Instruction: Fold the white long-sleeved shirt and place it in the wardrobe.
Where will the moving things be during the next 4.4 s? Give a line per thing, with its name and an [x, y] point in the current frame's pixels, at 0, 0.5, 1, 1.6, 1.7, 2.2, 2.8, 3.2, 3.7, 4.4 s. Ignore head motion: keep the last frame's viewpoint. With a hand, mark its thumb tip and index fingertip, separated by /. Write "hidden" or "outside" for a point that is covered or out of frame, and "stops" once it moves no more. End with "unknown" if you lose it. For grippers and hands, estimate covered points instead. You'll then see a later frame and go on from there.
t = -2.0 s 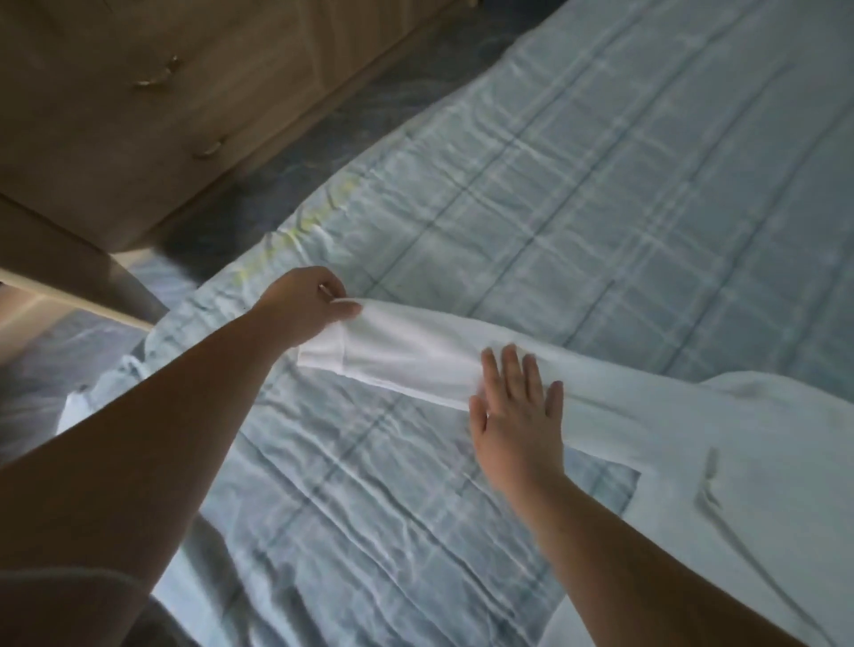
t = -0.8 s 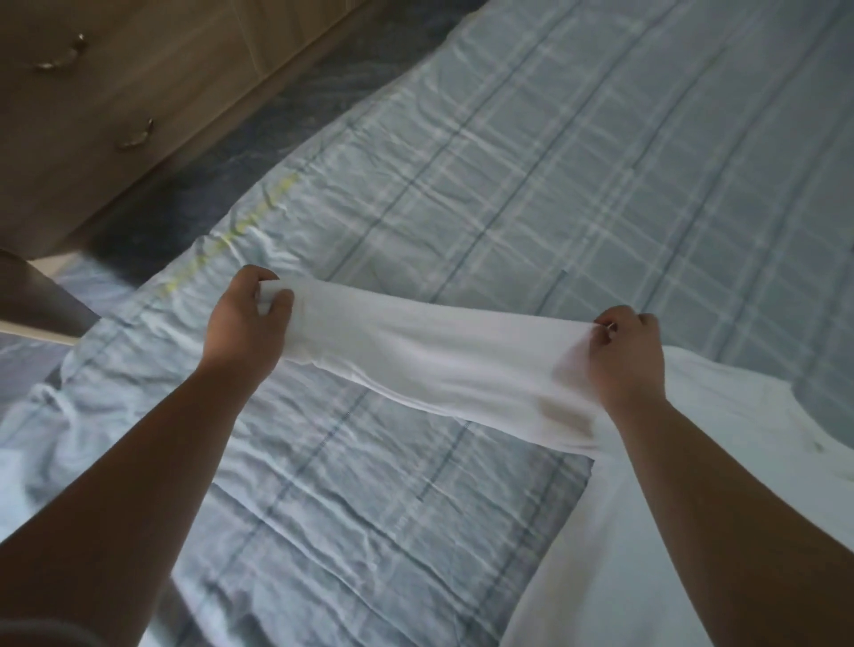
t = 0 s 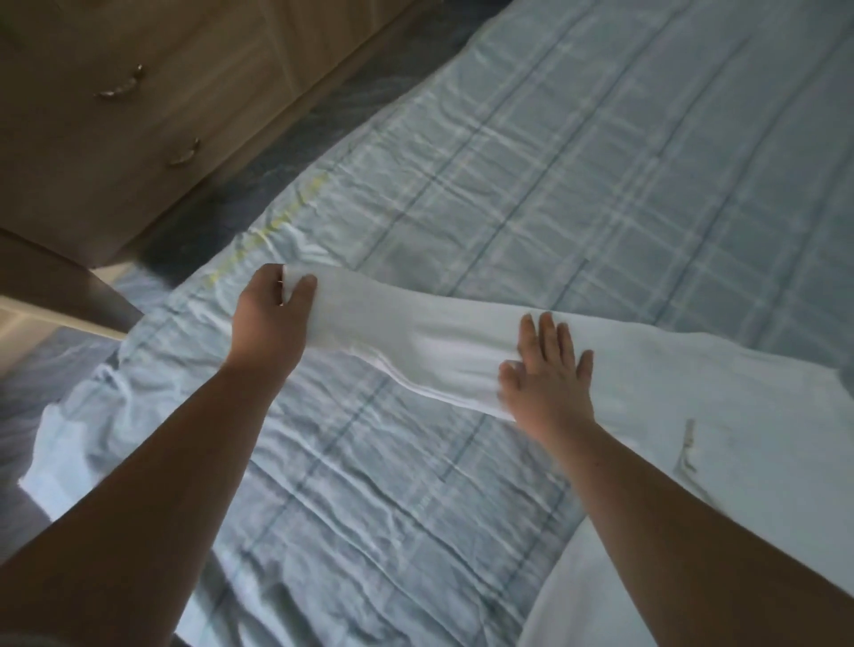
white long-sleeved shirt: [761, 474] [794, 616] [853, 634] outside outside outside outside outside outside [805, 635]
left hand: [309, 276]/[305, 285] [805, 442]/[825, 406] outside outside/[853, 548] outside outside/[680, 626] outside outside outside [805, 509]/[822, 488]
right hand: [512, 363]/[530, 319] [842, 495]/[812, 456] outside outside outside outside outside outside outside outside

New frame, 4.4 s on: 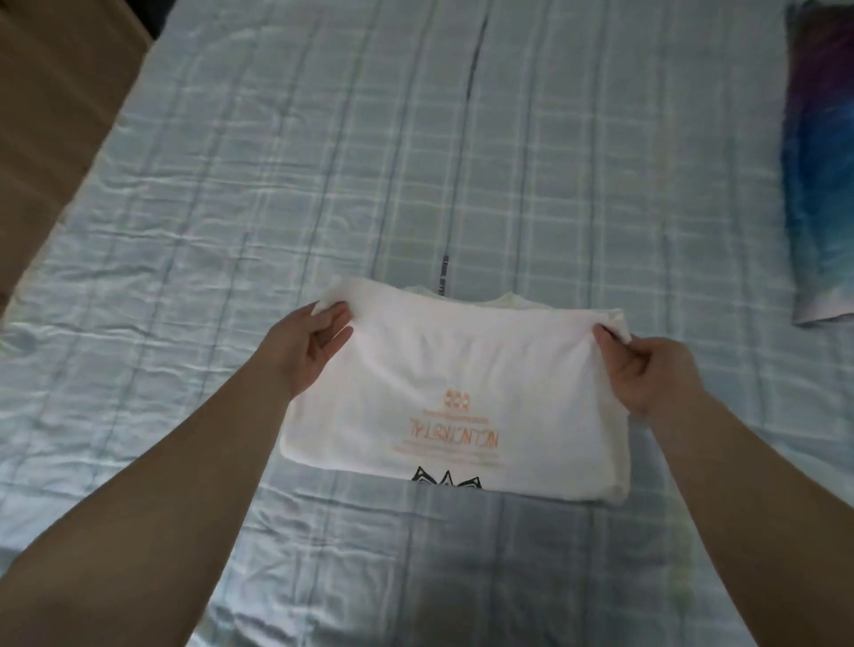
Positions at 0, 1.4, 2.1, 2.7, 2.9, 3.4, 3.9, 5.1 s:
white long-sleeved shirt: [460, 394] [470, 393] [470, 393] [444, 378] [447, 378] [420, 369] [394, 379] [377, 375]
left hand: [335, 320]/[336, 303] [389, 373]/[385, 341] [477, 392]/[482, 367] [632, 377]/[612, 341] [619, 361]/[615, 344] [413, 301]/[416, 286] [307, 324]/[316, 304] [354, 374]/[350, 337]
right hand: [615, 351]/[608, 332] [553, 394]/[568, 359] [601, 450]/[624, 423] [600, 463]/[609, 458] [600, 467]/[614, 468] [397, 455]/[394, 418] [316, 459]/[299, 425] [413, 356]/[424, 322]

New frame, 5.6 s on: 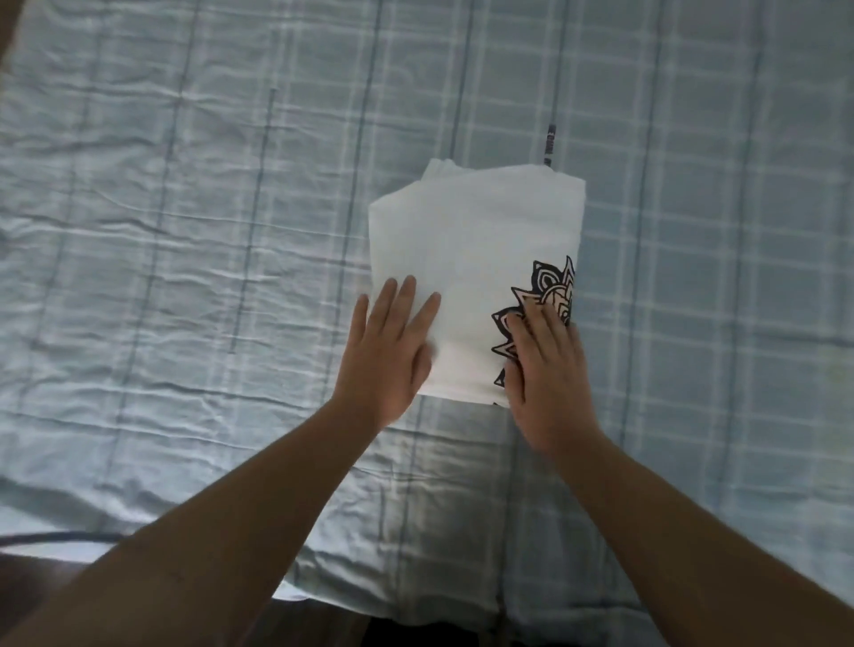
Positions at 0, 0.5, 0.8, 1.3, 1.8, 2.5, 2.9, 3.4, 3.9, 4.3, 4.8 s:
white long-sleeved shirt: [474, 283] [474, 284] [486, 335] [520, 440] [516, 362] [515, 349] [508, 347] [511, 347] [520, 352] [555, 526] hidden
left hand: [425, 343]/[430, 299] [386, 375]/[412, 327] [395, 430]/[414, 391] [433, 540]/[447, 494] [425, 309]/[410, 307] [501, 352]/[495, 307] [495, 347]/[488, 302] [427, 345]/[391, 365] [451, 350]/[432, 339] [378, 565]/[360, 492] unknown
right hand: [512, 360]/[515, 317] [537, 402]/[518, 341] [562, 443]/[546, 382] [610, 551]/[585, 491] [629, 301]/[611, 319] [550, 371]/[552, 317] [545, 359]/[550, 308] [610, 349]/[628, 345] [594, 367]/[592, 348] [725, 593]/[685, 489] unknown

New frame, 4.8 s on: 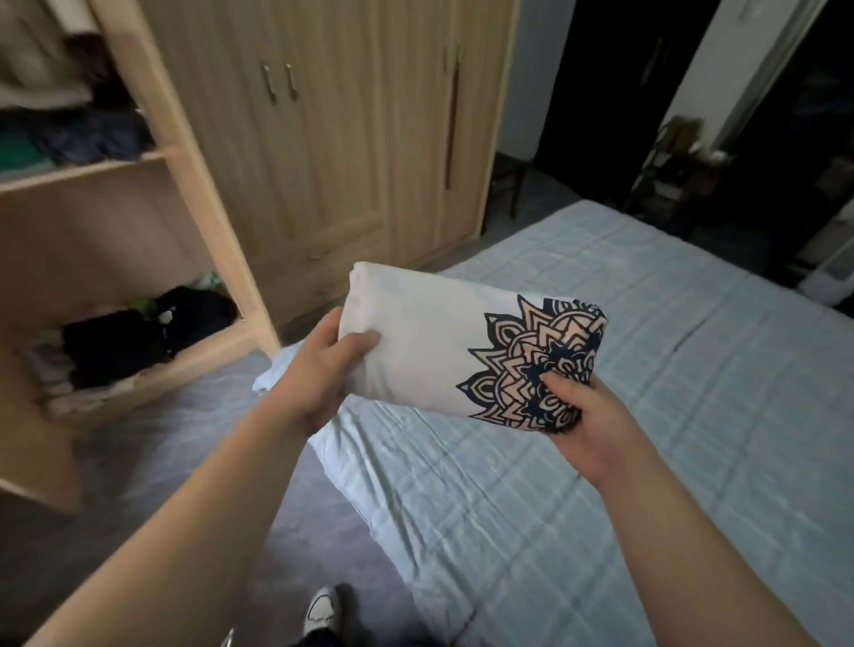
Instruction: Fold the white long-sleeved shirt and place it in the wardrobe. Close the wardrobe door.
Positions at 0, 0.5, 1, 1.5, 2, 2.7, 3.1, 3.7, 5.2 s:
white long-sleeved shirt: [467, 350] [141, 256] [7, 200] outside outside outside outside outside outside
wooden wardrobe door: [187, 173] [187, 173] [187, 173] [187, 173] [187, 173] [187, 173] [187, 173] [187, 173] outside
left hand: [375, 337]/[379, 318] outside outside outside outside outside outside outside [134, 158]/[120, 135]
right hand: [539, 377]/[527, 354] [156, 219]/[187, 223] [39, 157]/[41, 157] outside outside outside/[16, 116] outside outside [150, 87]/[151, 100]

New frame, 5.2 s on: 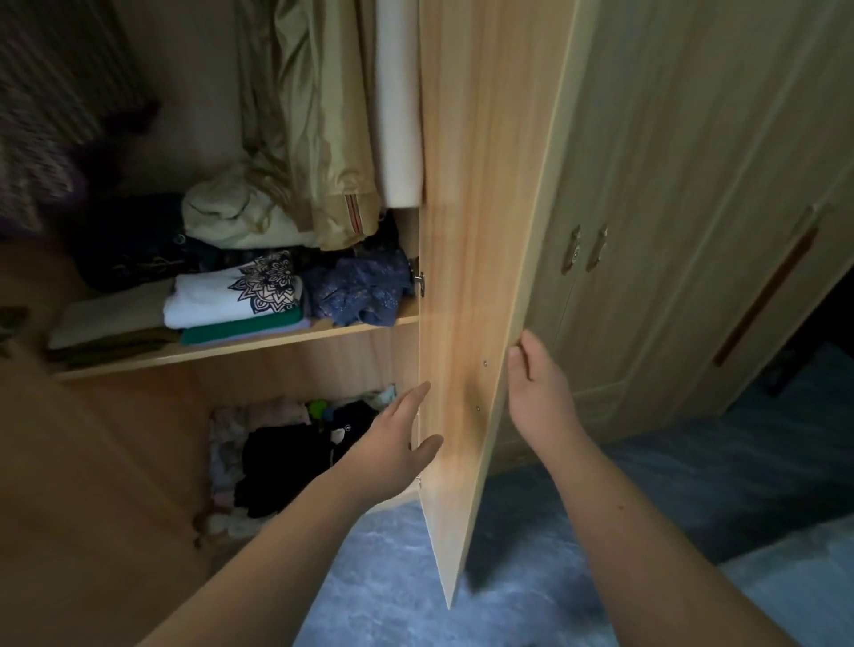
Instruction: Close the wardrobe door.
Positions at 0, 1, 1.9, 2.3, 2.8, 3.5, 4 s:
wooden wardrobe door: [483, 253] [335, 178] [139, 372] [139, 372] [139, 372] [139, 372] [286, 136]
wooden wardrobe door: [60, 507] [60, 507] [60, 507] [60, 507] outside [33, 192] [45, 175]
left hand: [441, 434]/[427, 381] [231, 295]/[238, 287] [97, 406]/[100, 390] outside outside [165, 359]/[176, 303] [207, 327]/[209, 272]
right hand: [512, 345]/[499, 355] [259, 328]/[237, 280] [137, 387]/[119, 361] outside outside [200, 290]/[176, 238] [235, 257]/[209, 216]

